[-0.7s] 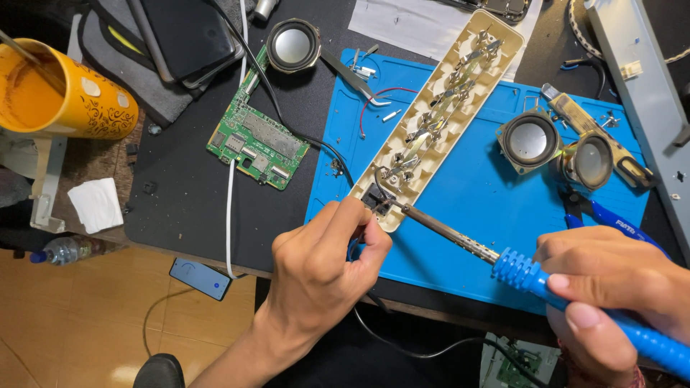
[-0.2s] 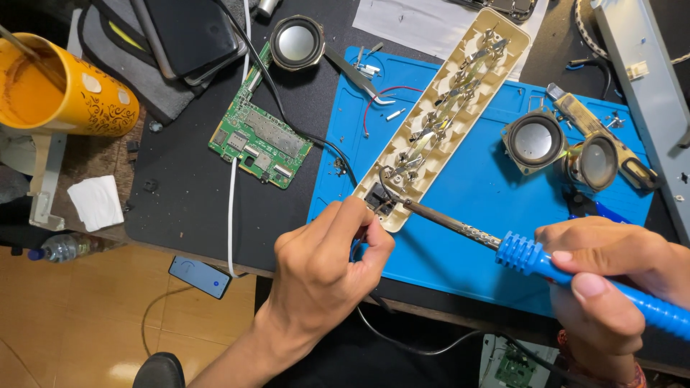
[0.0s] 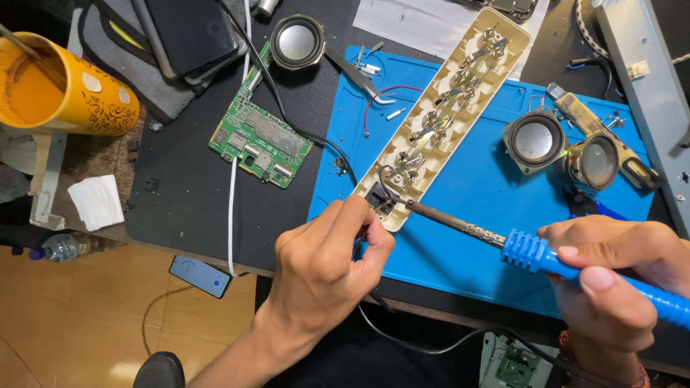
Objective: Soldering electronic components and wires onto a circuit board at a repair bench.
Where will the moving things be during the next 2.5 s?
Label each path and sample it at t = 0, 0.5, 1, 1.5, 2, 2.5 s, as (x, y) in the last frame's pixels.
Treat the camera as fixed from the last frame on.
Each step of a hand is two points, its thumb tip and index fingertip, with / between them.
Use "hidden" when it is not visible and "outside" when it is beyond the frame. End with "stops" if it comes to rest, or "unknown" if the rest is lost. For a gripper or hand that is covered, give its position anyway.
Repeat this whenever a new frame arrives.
right hand: (596, 280)/(579, 259) (591, 277)/(573, 263) (584, 273)/(566, 265) (584, 283)/(571, 268) (581, 289)/(571, 276) (583, 292)/(568, 274)

